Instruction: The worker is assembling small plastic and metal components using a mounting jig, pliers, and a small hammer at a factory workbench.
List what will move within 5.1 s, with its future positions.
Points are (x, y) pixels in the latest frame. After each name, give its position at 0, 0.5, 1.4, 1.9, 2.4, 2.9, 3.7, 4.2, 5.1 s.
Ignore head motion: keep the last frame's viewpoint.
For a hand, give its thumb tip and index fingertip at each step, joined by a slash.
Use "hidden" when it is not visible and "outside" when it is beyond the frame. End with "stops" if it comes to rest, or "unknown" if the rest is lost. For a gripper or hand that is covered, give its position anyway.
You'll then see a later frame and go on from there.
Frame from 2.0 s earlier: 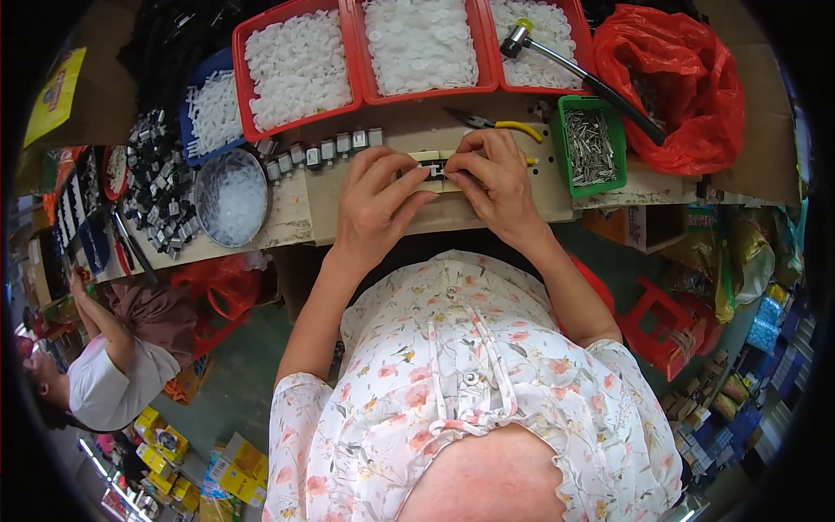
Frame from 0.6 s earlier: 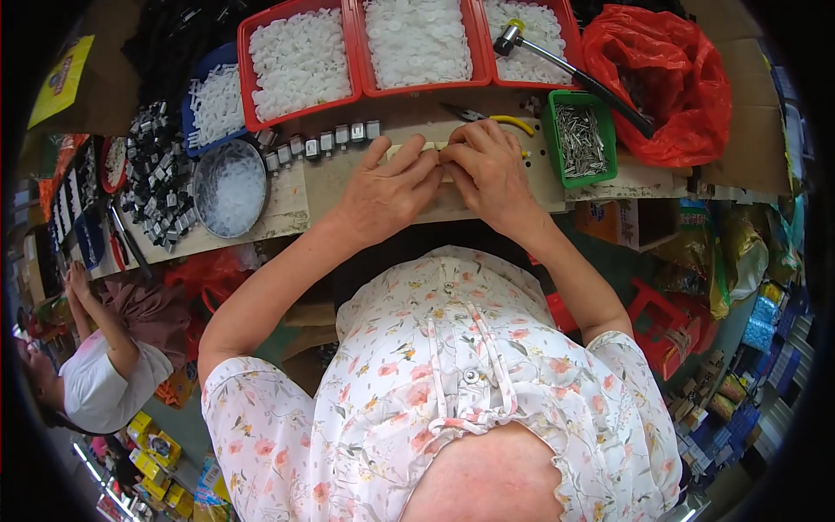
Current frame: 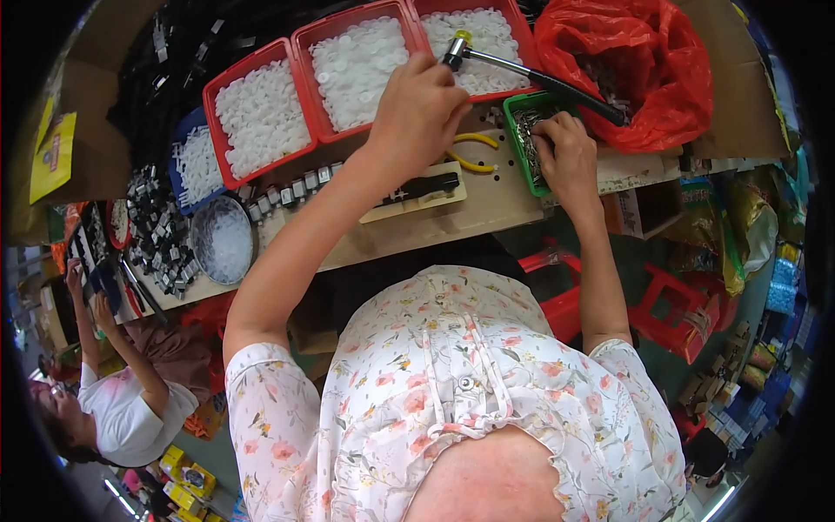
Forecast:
white plastic gear: hidden hidden hidden (468, 110) (452, 128) (458, 141) (423, 151) (429, 152) (413, 187)
thin metal pin: hidden hidden (530, 116) (478, 109) (456, 122) (455, 131) (443, 144) (434, 154) hidden
left hand: (457, 110)/(461, 97) (490, 78)/(494, 75) (481, 76)/(477, 68) (461, 106)/(462, 107) (441, 122)/(447, 131) (445, 147)/(448, 128) (431, 163)/(426, 139) (428, 171)/(429, 141) (399, 213)/(392, 192)
right hand: (540, 137)/(539, 126) (545, 135)/(546, 127) (536, 118)/(537, 111) (487, 114)/(488, 105) (472, 134)/(469, 116) (466, 148)/(468, 134) (431, 162)/(428, 150) (443, 162)/(441, 152) (429, 190)/(426, 181)

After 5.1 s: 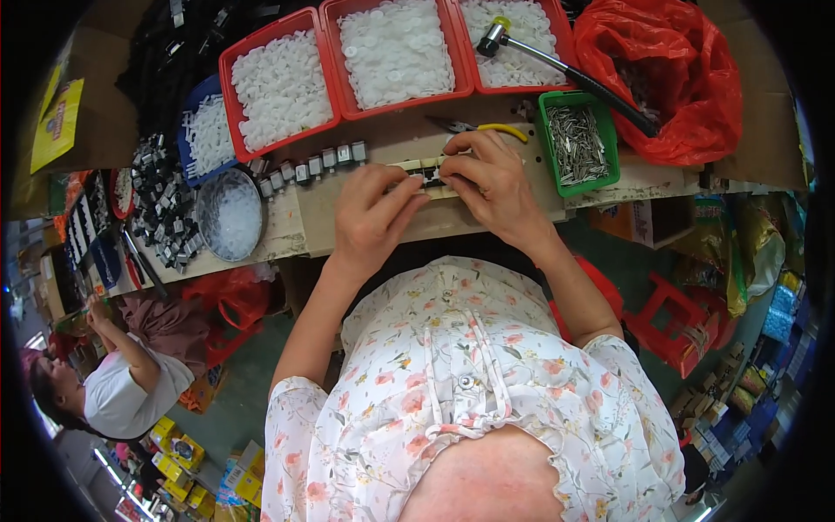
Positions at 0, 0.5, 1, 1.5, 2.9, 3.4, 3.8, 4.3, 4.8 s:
white plastic rod: hidden hidden hidden hidden hidden hidden (195, 144) (217, 165) (242, 189)
left hand: (420, 199)/(415, 177) (429, 206)/(433, 184) (424, 207)/(431, 187) (422, 205)/(430, 187) (230, 123)/(219, 120) (229, 123)/(220, 116) (199, 143)/(191, 145) (244, 191)/(240, 184) (236, 194)/(231, 188)
right hand: (453, 179)/(452, 169) (451, 178)/(444, 167) (453, 192)/(434, 173) (600, 99)/(595, 81) (666, 87)/(665, 77) (664, 96)/(663, 86) (668, 97)/(668, 85) (657, 88)/(655, 74) (655, 101)/(652, 80)

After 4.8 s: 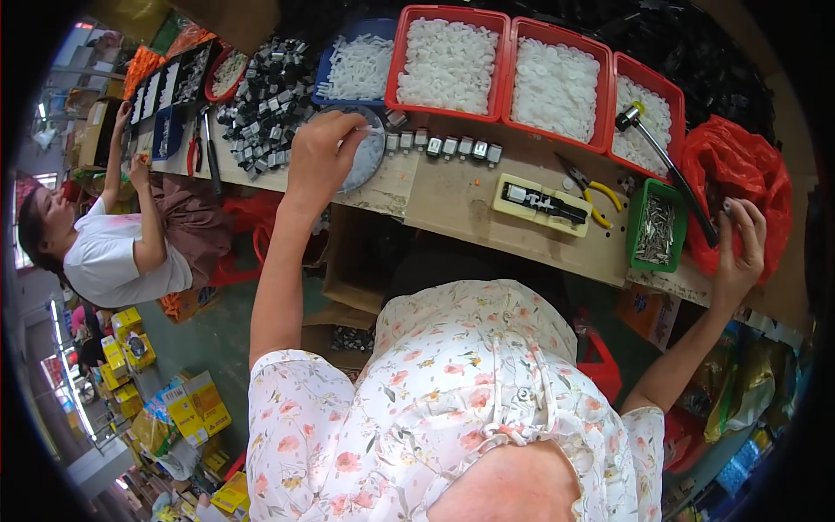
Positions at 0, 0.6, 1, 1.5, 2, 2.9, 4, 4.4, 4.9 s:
black plastic housing with motor: (544, 204) (544, 204) (544, 204) (544, 204) (544, 204) (552, 206) (561, 212) (554, 209) (551, 211)
white plastic rod: (370, 130) (510, 175) (542, 196) (547, 205) (553, 200) (560, 205) (564, 211) stops
small metal spring: (725, 206) (550, 192) (556, 203) (554, 210) (564, 206) hidden hidden hidden hidden
left hand: (362, 131)/(361, 124) (492, 175)/(490, 165) (520, 193)/(523, 184) (529, 201)/(532, 190) (535, 190)/(537, 179) (531, 208)/(534, 186) (549, 208)/(553, 200) (542, 212)/(550, 202) (537, 211)/(544, 197)
right hand: (725, 216)/(729, 199) (560, 201)/(556, 186) (565, 210)/(561, 196) (560, 213)/(547, 204) (562, 226)/(567, 196) (581, 232)/(584, 209) (573, 230)/(576, 208) (638, 67)/(638, 48) (641, 38)/(638, 29)

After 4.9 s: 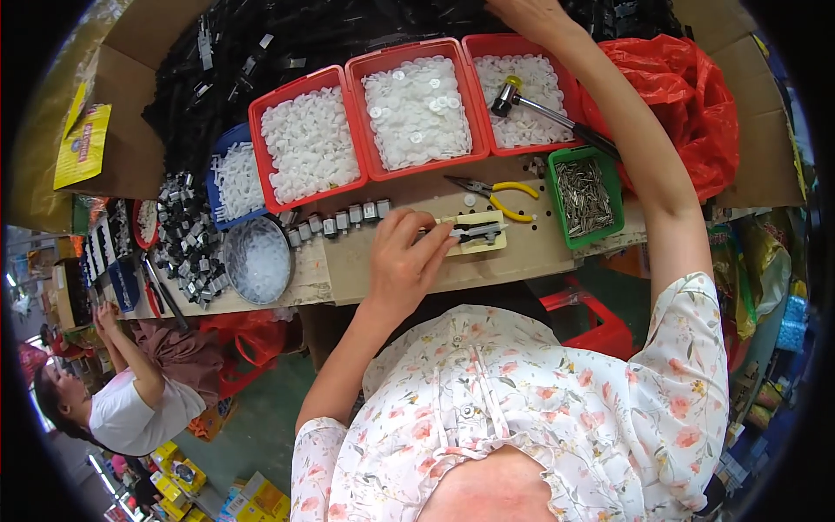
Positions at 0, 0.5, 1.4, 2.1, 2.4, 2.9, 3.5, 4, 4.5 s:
small hammer with yellow face and black grip: (579, 130) (579, 130) (579, 130) (579, 194) (570, 219) (553, 227) (513, 215) (541, 210) (576, 212)
black plastic housing with motor: (461, 234) (443, 232) (453, 234) (455, 226) stops
left hand: (447, 240)/(446, 225) (381, 225)/(374, 214) (451, 249)/(447, 228) (446, 244)/(446, 224) (447, 242)/(446, 223) (458, 266)/(459, 232) (462, 269)/(462, 234) (439, 267)/(439, 240) (446, 250)/(448, 223)
right hand: (486, 5)/outside (480, 233)/(464, 203) (470, 232)/(456, 208) (558, 202)/(554, 185) (550, 228)/(542, 214) (547, 228)/(539, 219) (500, 203)/(481, 190) (524, 206)/(514, 194) (562, 216)/(551, 204)

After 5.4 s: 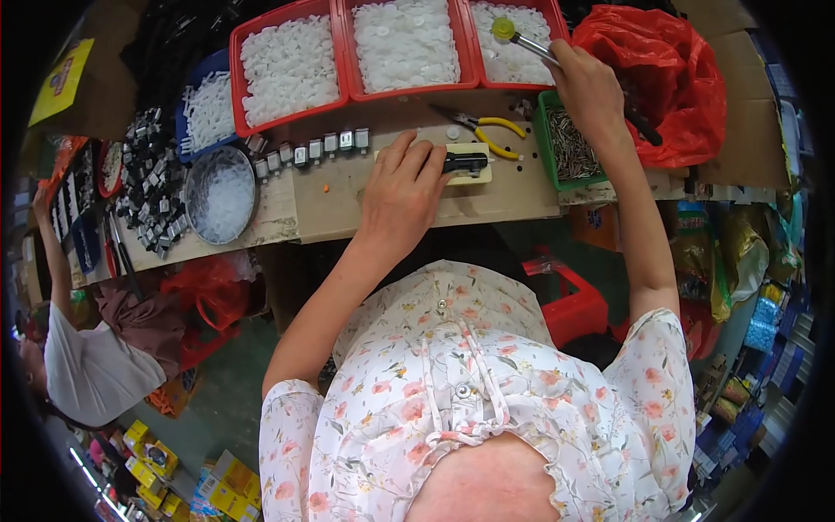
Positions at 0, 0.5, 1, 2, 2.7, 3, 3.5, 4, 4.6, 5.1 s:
yellow-handled pliers: (476, 125) (478, 124) (499, 131) (481, 199) (492, 126) (481, 122) stops
black plastic housing with motor: (447, 164) (417, 141) (396, 165) (402, 244) hidden hidden hidden hidden hidden hidden
black plastic cover: (447, 161) (418, 141) (397, 165) (403, 243) hidden hidden hidden hidden hidden hidden
black plastic housing shell: hidden hidden hidden hidden hidden hidden (273, 20) (324, 97) (331, 74) (433, 166)
left hand: (438, 177)/(439, 150) (416, 133)/(422, 99) (423, 158)/(424, 151) (398, 206)/(417, 253) (309, 170)/(309, 159) (215, 11)/(209, 4) (253, 17)/(247, 2) (291, 90)/(309, 68) (309, 85)/(317, 66) (403, 181)/(416, 159)
right hand: (553, 63)/(558, 57) (502, 145)/(501, 124) (521, 154)/(510, 139) (504, 206)/(495, 198) (510, 148)/(501, 123) (503, 150)/(493, 117) (496, 146)/(483, 116) (629, 102)/(606, 50) (629, 123)/(628, 98) (588, 95)/(589, 74)

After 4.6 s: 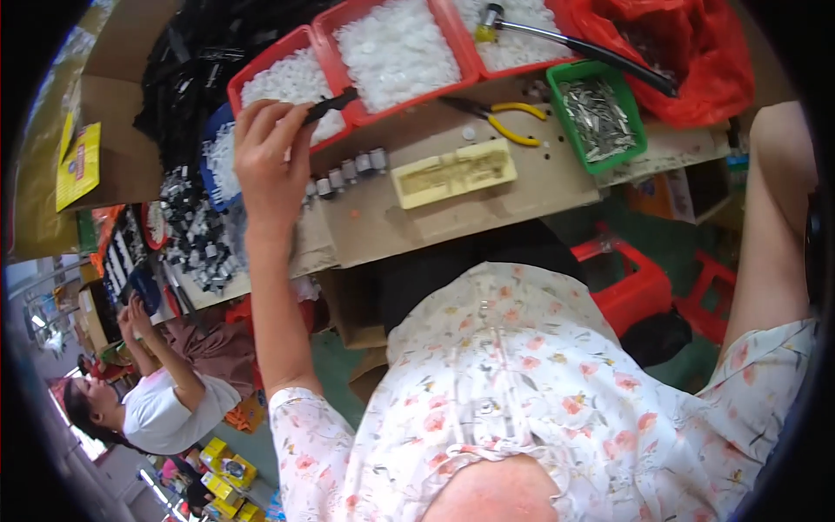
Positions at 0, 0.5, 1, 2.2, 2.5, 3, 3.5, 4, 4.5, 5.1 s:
black plastic housing shell: (326, 107) (448, 177) (446, 168) (438, 174) (437, 175) (442, 175) (444, 172) (442, 174) (439, 178) (433, 181)
small silver motor: (378, 159) (378, 159) (378, 159) (382, 152) (418, 174) stops
left hand: (310, 122)/(311, 103) (424, 196)/(432, 172) (445, 197)/(448, 173) (359, 192)/(362, 165) (388, 189)/(376, 171) (401, 199)/(392, 182) (414, 201)/(414, 177) (406, 200)/(412, 182) (407, 199)/(409, 181) (425, 206)/(413, 184)
right hand: (637, 95)/(629, 65) (583, 72)/(576, 47) (490, 182)/(468, 167) (392, 158)/(376, 137) (432, 179)/(414, 158) (436, 185)/(422, 165) (431, 186)/(422, 169) (432, 187)/(423, 170) (431, 187)/(423, 169) (440, 188)/(428, 169)

